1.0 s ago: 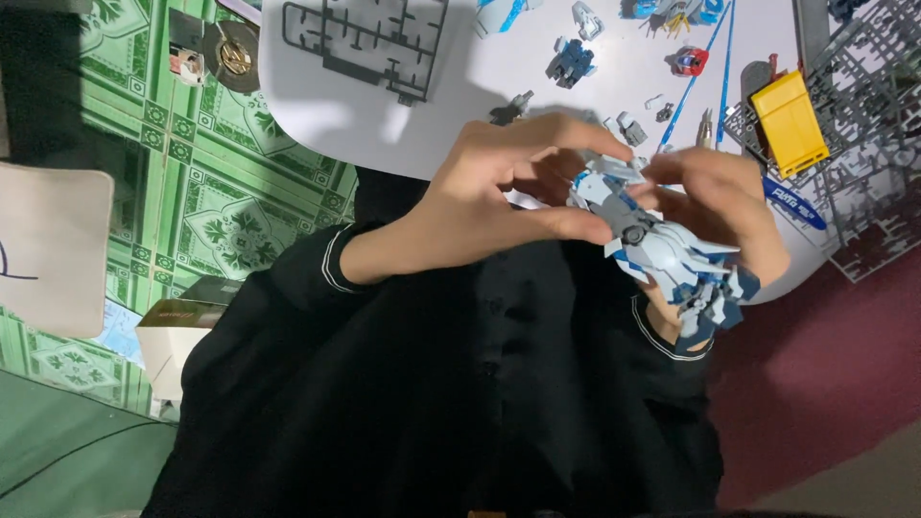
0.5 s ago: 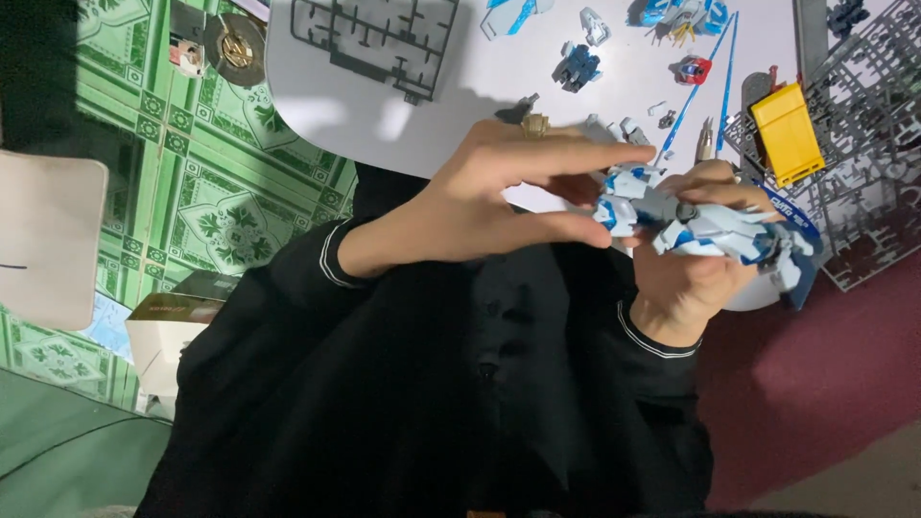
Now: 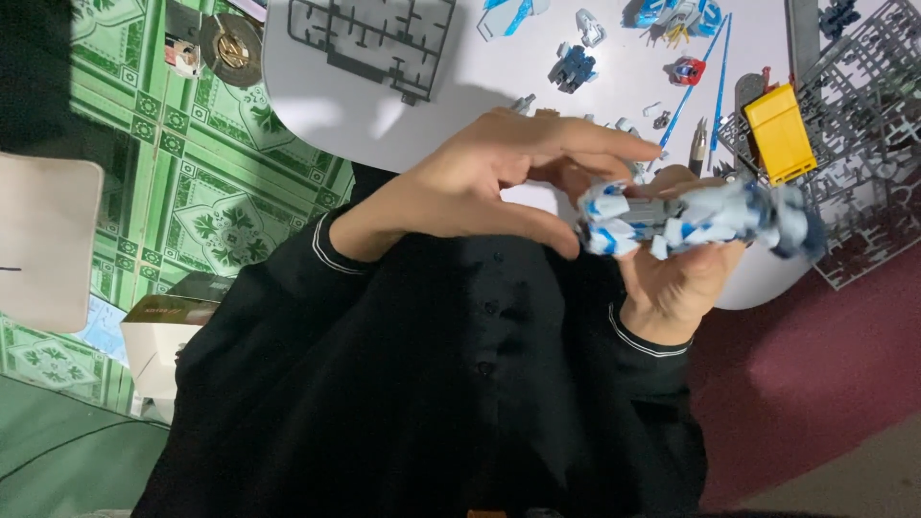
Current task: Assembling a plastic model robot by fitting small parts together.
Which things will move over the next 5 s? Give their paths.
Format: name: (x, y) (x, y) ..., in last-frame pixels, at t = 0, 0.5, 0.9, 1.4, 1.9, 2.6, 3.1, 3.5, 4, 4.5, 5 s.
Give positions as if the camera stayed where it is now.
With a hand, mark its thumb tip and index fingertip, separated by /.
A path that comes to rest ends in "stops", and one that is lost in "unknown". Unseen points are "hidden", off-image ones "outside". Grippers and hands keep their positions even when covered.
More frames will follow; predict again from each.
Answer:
white and blue model robot legs and waist: (684, 222) (659, 184) (655, 189) (646, 199) (621, 187) (585, 182) (558, 183) (594, 232) (606, 267) (644, 291) (624, 292)
tiny blue plastic part: hidden hidden hidden hidden hidden (703, 221) hidden hidden hidden hidden (732, 268)
left hand: (585, 256)/(639, 165) (591, 231)/(609, 156) (598, 242)/(611, 175) (574, 241)/(598, 203) (576, 209)/(590, 158) (562, 166)/(570, 118) (559, 144)/(584, 94) (606, 180)/(648, 149) (609, 215)/(656, 186) (661, 237)/(695, 218) (695, 234)/(706, 217)
right hand: (688, 251)/(673, 196) (662, 231)/(667, 189) (631, 255)/(666, 192) (667, 292)/(758, 181) (604, 218)/(634, 161) (576, 193)/(590, 158) (683, 199)/(694, 183) (669, 193)/(672, 182) (705, 205)/(700, 199) (718, 232)/(718, 222) (736, 256)/(743, 254)

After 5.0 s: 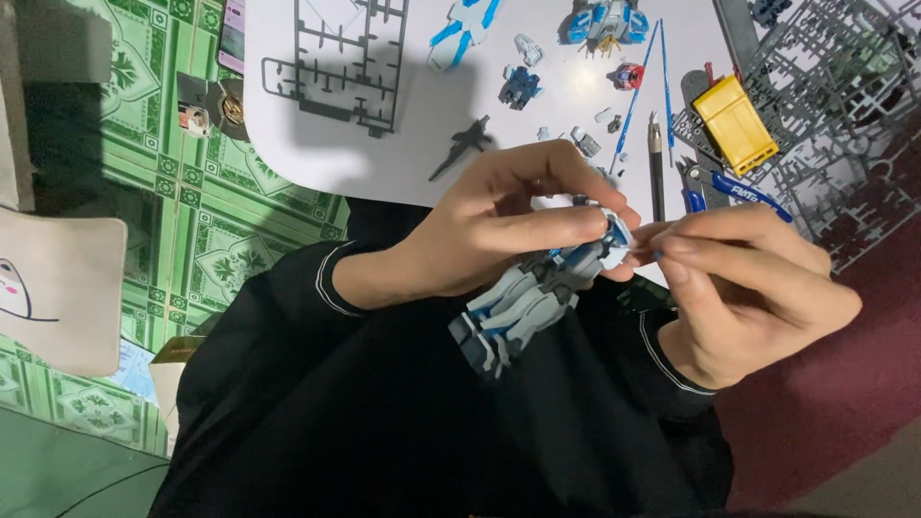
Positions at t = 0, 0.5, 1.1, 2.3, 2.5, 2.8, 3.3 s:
white and blue model robot legs and waist: (544, 285) (553, 312) (566, 328) (549, 312) (560, 322) (569, 335) (568, 335)
tiny blue plastic part: (658, 255) (654, 264) (644, 265) hidden hidden hidden (650, 277)
left hand: (598, 225)/(609, 208) (615, 239)/(606, 236) (619, 249)/(592, 240) (610, 218)/(602, 220) (622, 225)/(610, 236) (624, 246)/(630, 244) (631, 254)/(621, 251)
right hand: (664, 244)/(672, 242) (661, 255)/(671, 251) (651, 266)/(673, 256) (644, 268)/(653, 260) (641, 273)/(656, 259) (643, 267)/(661, 265) (659, 276)/(678, 267)

